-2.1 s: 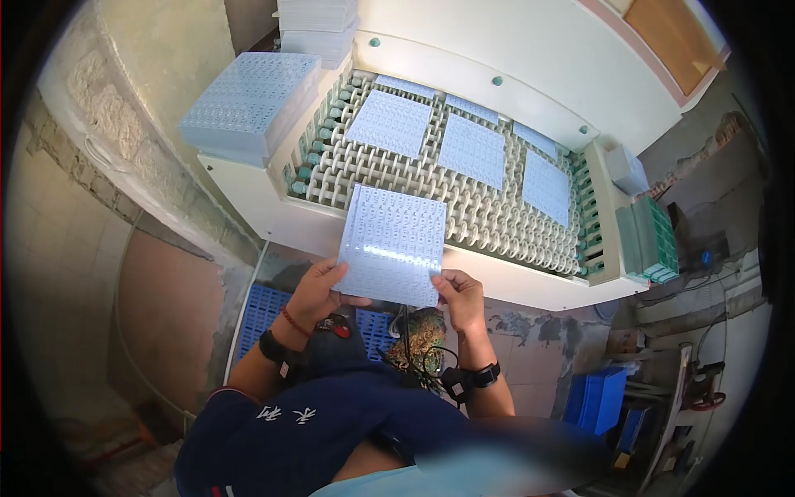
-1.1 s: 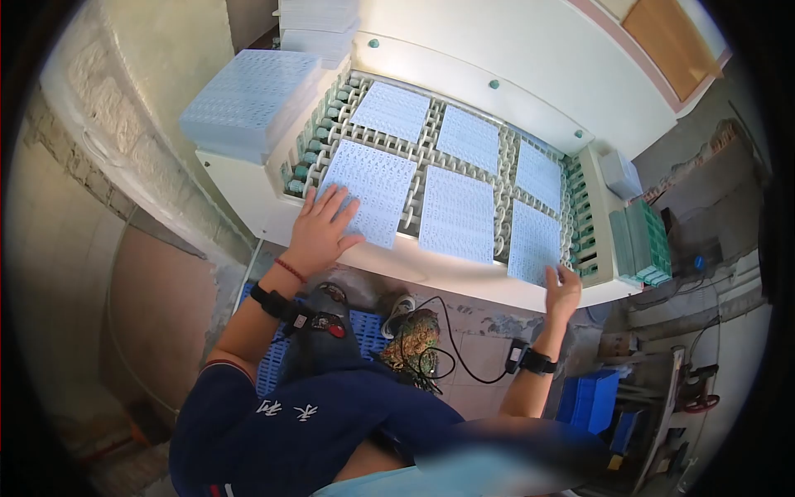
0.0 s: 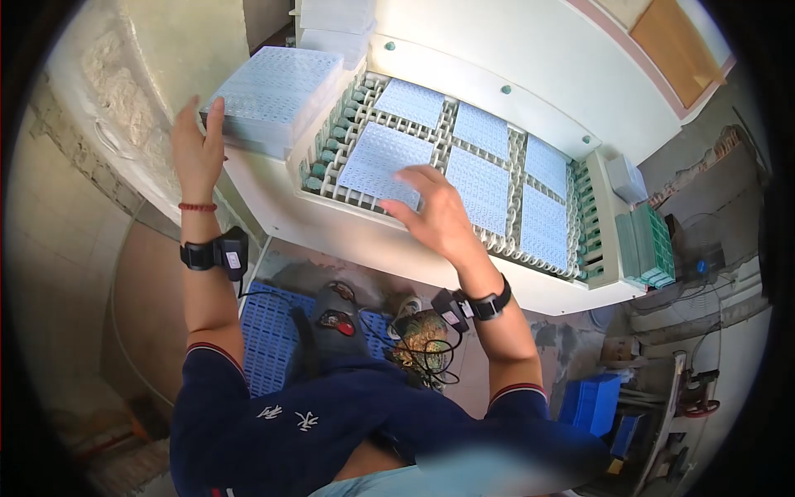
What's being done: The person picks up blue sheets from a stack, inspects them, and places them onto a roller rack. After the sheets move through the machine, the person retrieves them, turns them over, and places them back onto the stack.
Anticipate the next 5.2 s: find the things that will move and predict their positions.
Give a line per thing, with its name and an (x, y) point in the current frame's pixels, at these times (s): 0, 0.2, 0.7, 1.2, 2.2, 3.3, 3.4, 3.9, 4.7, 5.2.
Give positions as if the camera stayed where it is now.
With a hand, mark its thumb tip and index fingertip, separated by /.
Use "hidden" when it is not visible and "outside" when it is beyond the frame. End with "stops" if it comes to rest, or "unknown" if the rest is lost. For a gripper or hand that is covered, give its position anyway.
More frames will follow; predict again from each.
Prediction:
light blue perforated sheet: hidden hidden (290, 102) (407, 241) (409, 247) (369, 175) (430, 118) stops
light blue perforated sheet: hidden hidden hidden hidden hidden hidden hidden (468, 202) (496, 146) (496, 146)
light blue perforated sheet: hidden hidden hidden hidden hidden hidden hidden hidden (526, 213) (553, 195)
light blue perforated sheet: hidden hidden hidden hidden (343, 250) (336, 263) (338, 261) (349, 256) (371, 255) (383, 263)
left hand: (218, 103)/(196, 97) (221, 103)/(210, 104) (254, 158)/(236, 136) (352, 246)/(389, 245) (335, 267)/(345, 253) (301, 286)/(313, 265) (306, 283)/(316, 263) (314, 277)/(329, 258) (337, 276)/(348, 257) (342, 279)/(353, 263)
right hand: (389, 203)/(403, 176) (338, 162)/(354, 138) (350, 99)/(342, 114) (461, 262)/(450, 264) (461, 280)/(455, 285) (429, 222)/(421, 227) (432, 239)/(426, 244) (511, 228)/(507, 233) (558, 251)/(551, 257) (517, 255)/(513, 257)

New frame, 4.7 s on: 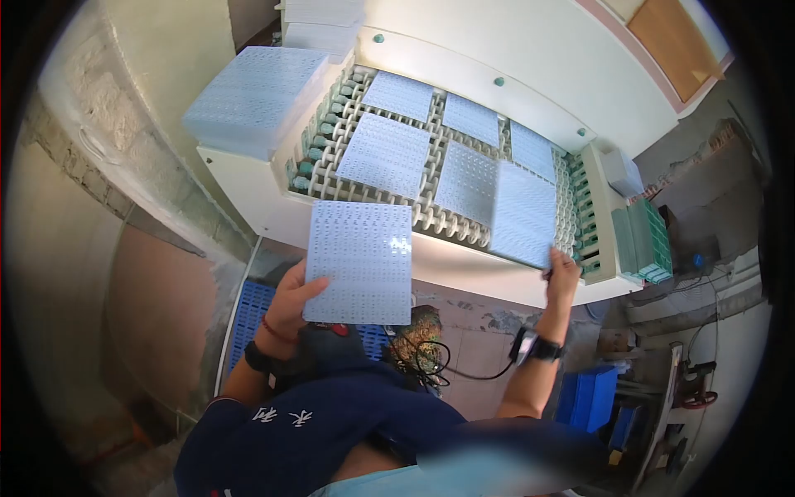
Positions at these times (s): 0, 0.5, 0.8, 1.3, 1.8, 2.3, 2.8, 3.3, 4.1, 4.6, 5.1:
light blue perforated sheet: (523, 214) (554, 176) stops
light blue perforated sheet: hidden hidden hidden hidden (387, 206) (396, 202) (388, 174) stops
light blue perforated sheet: hidden hidden hidden hidden hidden (467, 229) (471, 219) (474, 208) (481, 184) stops
light blue perforated sheet: (359, 262) (376, 268) (400, 246) (408, 231) (432, 233) (490, 233) (544, 255) (552, 234) stops
left hand: (326, 281)/(337, 261) (332, 283)/(343, 266) (346, 256)/(361, 246) (347, 262)/(371, 266) (351, 256)/(366, 255) (328, 223)/(343, 226) (304, 230)/(321, 236) (310, 244)/(325, 250) (178, 182)/(179, 164) (192, 114)/(181, 112) (234, 152)/(215, 132)
right hand: (554, 248)/(547, 254) (512, 253)/(509, 255) (420, 289)/(415, 291) (436, 278)/(427, 278) (455, 283)/(449, 286) (508, 273)/(501, 275) (563, 290)/(557, 291) (493, 256)/(522, 230) (448, 216)/(477, 201) (311, 132)/(335, 120) (318, 83)/(325, 103)

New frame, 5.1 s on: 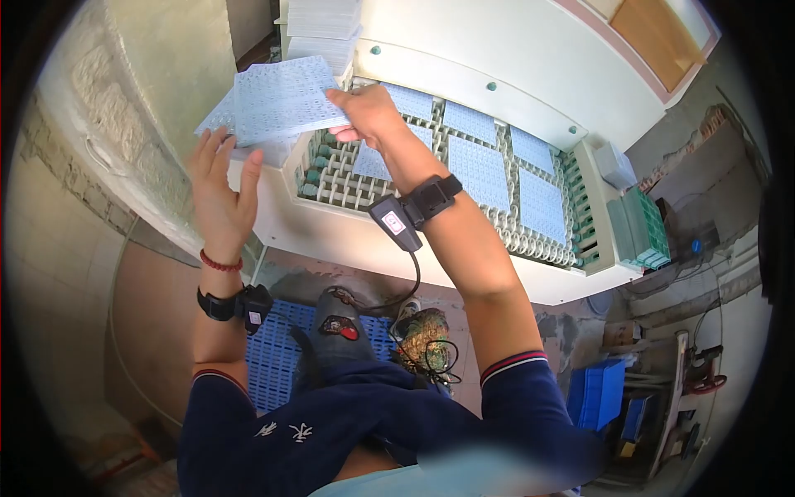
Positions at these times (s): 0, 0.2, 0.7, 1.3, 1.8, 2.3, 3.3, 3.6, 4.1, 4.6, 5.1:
light blue perforated sheet: (288, 99) (316, 116) (444, 226) (423, 239) (442, 194) (447, 127) stops
light blue perforated sheet: hidden hidden hidden hidden hidden (437, 200) (505, 178) stops
light blue perforated sheet: hidden hidden hidden hidden hidden hidden (537, 221) (546, 218) (551, 167) stops
light blue perforated sheet: hidden hidden hidden (349, 246) (337, 272) (341, 272) (386, 258) (389, 264) (410, 249) (414, 239) (422, 231)
left hand: (254, 155)/(234, 137) (272, 188)/(259, 162) (357, 244)/(391, 235) (337, 268)/(347, 254) (276, 272)/(305, 264) (283, 277)/(308, 268) (334, 270)/(348, 260) (333, 274)/(350, 267) (332, 250)/(363, 248) (341, 263)/(370, 264) (348, 257)/(370, 258)
right hand: (327, 93)/(332, 111) (367, 110)/(361, 123) (458, 248)/(447, 252) (442, 270)/(439, 276) (465, 236)/(458, 240) (476, 227)/(470, 230) (566, 245)/(560, 247) (565, 237)/(568, 238) (427, 292)/(422, 296) (431, 281)/(424, 286) (433, 286)/(435, 277)

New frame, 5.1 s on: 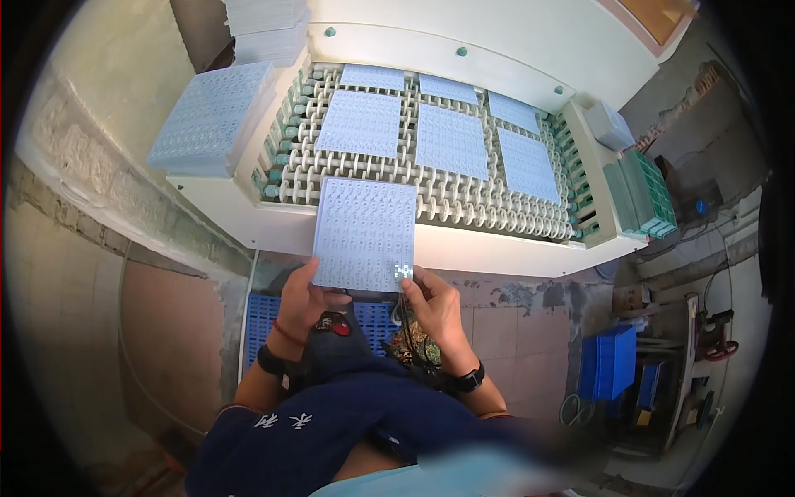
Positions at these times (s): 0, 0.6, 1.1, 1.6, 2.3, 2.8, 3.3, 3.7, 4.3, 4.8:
light blue perforated sheet: hidden (343, 215) (348, 198) (341, 125) stops
light blue perforated sheet: hidden (444, 232) (430, 182) stops
light blue perforated sheet: (365, 235) (451, 234) (479, 220) (537, 217) (519, 201) stops
light blue perforated sheet: hidden hidden hidden hidden hidden hidden (217, 114) (245, 150) (367, 265) (334, 265)
left hand: (314, 259)/(339, 257) (300, 243)/(317, 238) (280, 233)/(304, 235) (266, 248)/(288, 251) (135, 195)/(135, 181) (144, 167)/(145, 158) (167, 187)/(157, 171) (176, 236)/(183, 203) (319, 272)/(341, 249) (300, 285)/(307, 261)
right hand: (407, 281)/(411, 271) (495, 270)/(489, 273) (520, 248)/(514, 250) (569, 246)/(563, 249) (523, 255)/(515, 259) (280, 186)/(293, 185) (249, 104)/(271, 124) (312, 142)/(307, 154) (419, 265)/(414, 271) (409, 272)/(407, 278)

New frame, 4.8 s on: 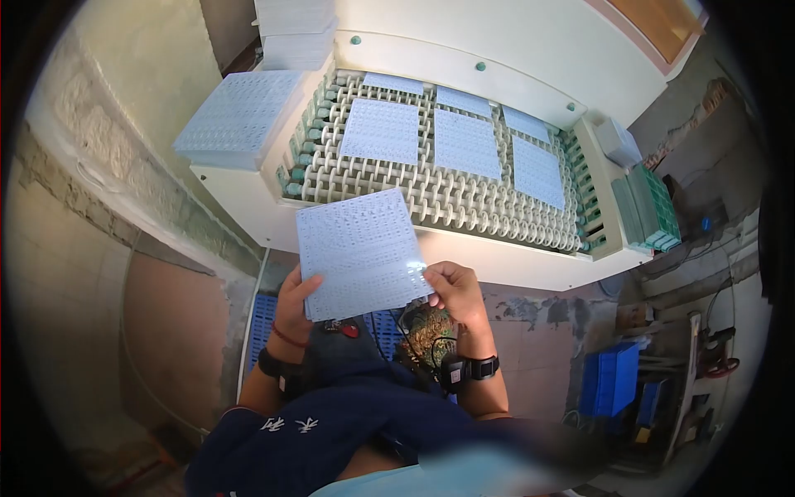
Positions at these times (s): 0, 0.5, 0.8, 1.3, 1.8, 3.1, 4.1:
light blue perforated sheet: (364, 253) (409, 207) (368, 186) (385, 97) stops
light blue perforated sheet: hidden hidden hidden (338, 253) (408, 209) (468, 159) (453, 122)
light blue perforated sheet: hidden (327, 276) (329, 275) (346, 265) (339, 268) (331, 280) (354, 266)
left hand: (318, 280)/(326, 258) (283, 301)/(300, 273) (287, 304)/(300, 273) (321, 287)/(325, 260) (314, 289)/(317, 263) (300, 300)/(304, 275) (323, 273)/(334, 257)
right hand: (425, 272)/(423, 278) (460, 247)/(454, 252) (420, 222)/(415, 229) (402, 279)/(414, 270) (474, 231)/(471, 232) (476, 199)/(499, 194) (411, 289)/(415, 283)

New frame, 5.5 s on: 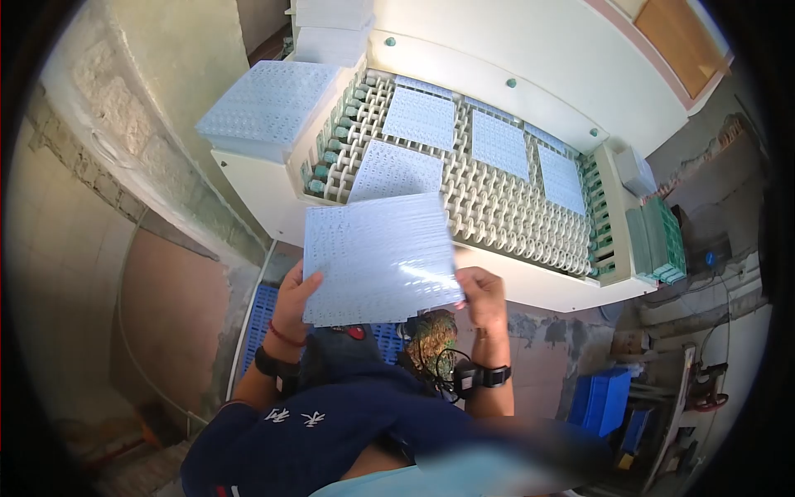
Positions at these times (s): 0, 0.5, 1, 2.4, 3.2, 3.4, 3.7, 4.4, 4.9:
light blue perforated sheet: (404, 255) (495, 210) (503, 155) stops
light blue perforated sheet: hidden hidden (469, 247) (571, 196) stops
light blue perforated sheet: (342, 267) (356, 274) (366, 271) (388, 260) (406, 243) (405, 239) (388, 219) (405, 190) (405, 190)
light blue perforated sheet: hidden hidden hidden hidden hidden hidden (454, 245) (498, 229) (471, 207)
light blue perforated sheet: hidden hidden hidden hidden hidden (414, 242) (460, 247) (502, 231) (509, 222)
left hand: (319, 275)/(328, 256) (309, 275)/(324, 262) (323, 279)/(331, 263) (340, 255)/(360, 251) (356, 264)/(380, 268) (359, 261)/(378, 265) (348, 244)/(366, 245) (323, 235)/(349, 244) (326, 253)/(346, 261)
right hand: (460, 273)/(453, 277) (522, 250)/(525, 253) (503, 273)/(495, 277) (426, 303)/(421, 298) (441, 290)/(445, 284) (451, 285)/(454, 284) (501, 281)/(493, 283) (536, 261)/(531, 264) (542, 252)/(539, 257)

